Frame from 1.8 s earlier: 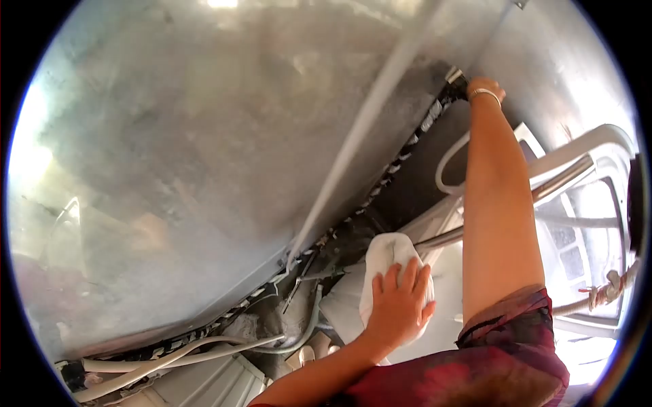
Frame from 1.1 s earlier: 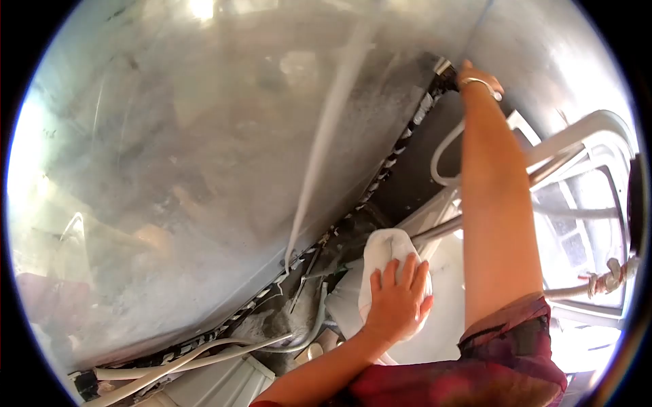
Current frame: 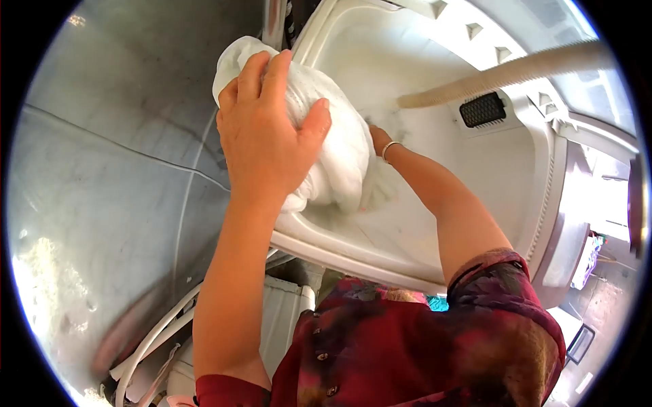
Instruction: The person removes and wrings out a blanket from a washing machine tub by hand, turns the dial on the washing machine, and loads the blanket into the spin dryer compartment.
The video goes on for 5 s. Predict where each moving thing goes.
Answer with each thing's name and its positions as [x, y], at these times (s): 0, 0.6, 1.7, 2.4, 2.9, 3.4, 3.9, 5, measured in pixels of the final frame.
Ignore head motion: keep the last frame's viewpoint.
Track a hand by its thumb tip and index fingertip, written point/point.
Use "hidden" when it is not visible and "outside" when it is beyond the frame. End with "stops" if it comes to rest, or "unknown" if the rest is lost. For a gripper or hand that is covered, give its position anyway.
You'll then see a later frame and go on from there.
white blanket with red pattern: [311, 132] [312, 128] [389, 195] [286, 295] [330, 225] [347, 225] [312, 196] [305, 200]
left hand: [316, 107]/[288, 61] [318, 105]/[295, 60] [358, 186]/[350, 187] [179, 233]/[167, 225] [206, 307]/[169, 266] [247, 264]/[233, 246] [226, 282]/[234, 253] [235, 281]/[248, 258]
right hand: [355, 137]/[355, 130] [342, 171]/[339, 172] [433, 228]/[426, 223] outside [236, 303]/[260, 296] [257, 315]/[264, 284] [376, 172]/[370, 159] [368, 207]/[352, 197]

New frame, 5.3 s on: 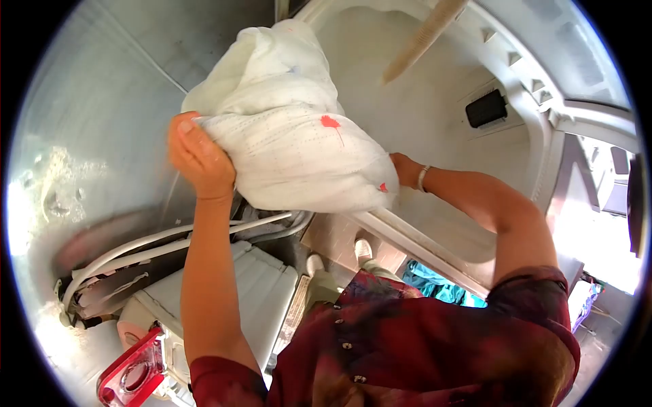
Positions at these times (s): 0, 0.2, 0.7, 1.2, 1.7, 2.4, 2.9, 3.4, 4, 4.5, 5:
white blanket with red pattern: [288, 127] [293, 134] [283, 170] [255, 223] [289, 276] [356, 202] [324, 161] [303, 197] [248, 231] [301, 168] [293, 168]
left hand: [185, 123]/[201, 118] [182, 127]/[196, 119] [221, 146]/[238, 142] [161, 229]/[155, 202] [332, 295]/[347, 244] [349, 273]/[357, 218] [373, 273]/[347, 211] [304, 278]/[302, 267] [282, 267]/[264, 264] [284, 260]/[272, 245] [283, 252]/[268, 232]
right hand: [374, 180]/[369, 166] [438, 188]/[431, 169] [292, 222]/[269, 190] [284, 224]/[277, 219] [297, 304]/[283, 291] [446, 184]/[424, 148] [371, 180]/[363, 167] [445, 199]/[444, 182] [105, 166]/[156, 139] [405, 227]/[386, 200] [408, 204]/[388, 191]

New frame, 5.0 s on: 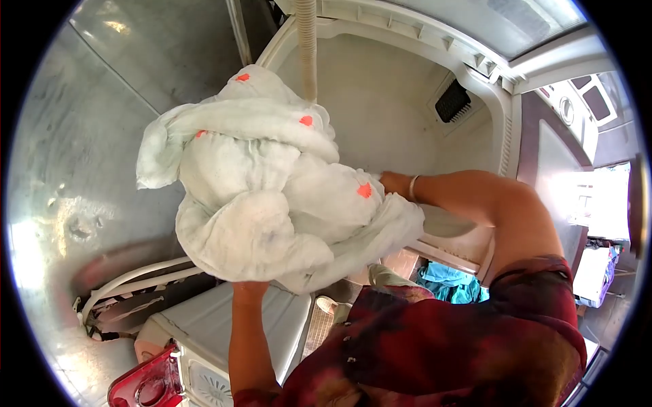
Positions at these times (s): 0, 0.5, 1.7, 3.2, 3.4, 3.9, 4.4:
white blanket with red pattern: [275, 183] [256, 219] [275, 188] [228, 221] [226, 213] [234, 239] [289, 188]
left hand: [273, 254]/[257, 234] [268, 259]/[253, 241] [240, 186]/[201, 163] [236, 194]/[211, 173] [231, 206]/[212, 186] [155, 229]/[131, 199] [205, 164]/[197, 143]
right hand: [387, 202]/[366, 194] [348, 88]/[292, 95] [392, 169]/[399, 165] [152, 181]/[160, 161] [176, 195]/[182, 173] [173, 166]/[173, 161] [390, 137]/[386, 138]

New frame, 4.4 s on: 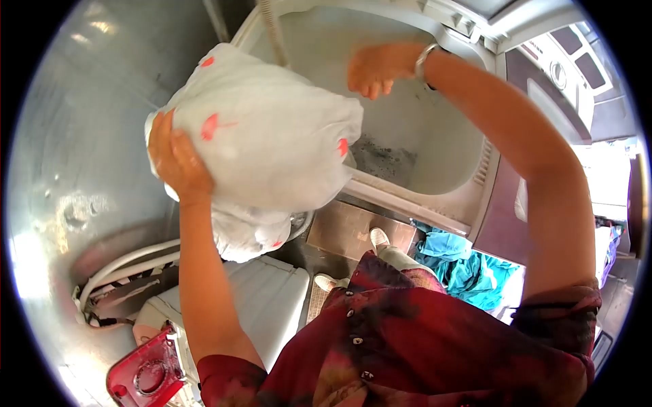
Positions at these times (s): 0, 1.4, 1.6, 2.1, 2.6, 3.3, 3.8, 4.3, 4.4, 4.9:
white blanket with red pattern: [260, 148] [264, 145] [255, 151] [256, 149] [244, 151] [250, 147] [253, 137] [233, 146] [245, 139] [241, 144]
left hand: [178, 130]/[172, 112] [180, 146]/[167, 131] [181, 148]/[171, 137] [147, 165]/[135, 153] [172, 143]/[170, 122] [170, 142]/[176, 121] [169, 143]/[173, 122] [170, 146]/[163, 136] [172, 144]/[163, 134] [174, 138]/[165, 129]
right hand: [365, 96]/[363, 99] [248, 0]/outside [135, 133]/[142, 119] [167, 113]/[167, 108] [179, 60]/[183, 72] [319, 168]/[313, 157] [374, 92]/[370, 88] [115, 39]/[102, 31] [137, 99]/[134, 87] [146, 153]/[135, 113]

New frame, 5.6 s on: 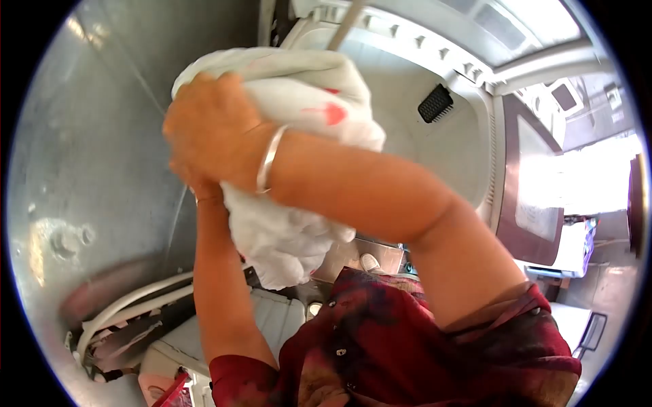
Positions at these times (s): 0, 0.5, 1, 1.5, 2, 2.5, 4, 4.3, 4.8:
white blanket with red pattern: [285, 153] [267, 170] [268, 165] [268, 165] [268, 165] [268, 165] hidden hidden hidden
left hand: [195, 141]/[198, 135] [198, 133]/[205, 126] [253, 264]/[229, 259] [334, 335]/[331, 331] [332, 363]/[328, 356] [332, 383]/[329, 380] [505, 332]/[504, 329] [494, 323]/[493, 321] [530, 324]/[529, 323]
right hand: [194, 139]/[199, 123] [399, 178]/[393, 161] [540, 276]/[540, 275] [478, 287]/[475, 286] [437, 371]/[436, 370] [442, 386]/[439, 385] [469, 404]/[466, 403] [463, 401]/[462, 401] [509, 383]/[507, 382]

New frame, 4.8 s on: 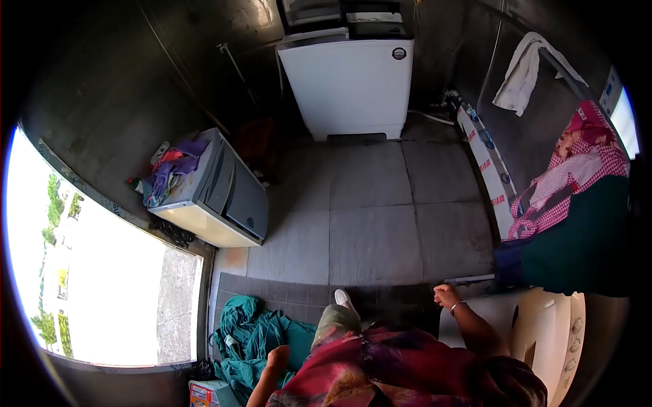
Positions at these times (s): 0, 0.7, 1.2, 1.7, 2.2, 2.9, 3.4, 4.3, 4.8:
left hand: [287, 353]/[287, 354] [274, 198]/[275, 200] [285, 188]/[285, 192] [291, 130]/[291, 132] [315, 42]/[317, 40] [327, 41]/[325, 47] [328, 42]/[324, 48] [326, 43]/[324, 48] [310, 35]/[311, 35]
right hand: [436, 291]/[434, 292] [418, 247]/[420, 247] [409, 156]/[410, 157] [404, 156]/[404, 157] [390, 122]/[388, 124] [404, 116]/[402, 117] [407, 122]/[405, 123] [402, 119]/[400, 122] [389, 106]/[388, 108]

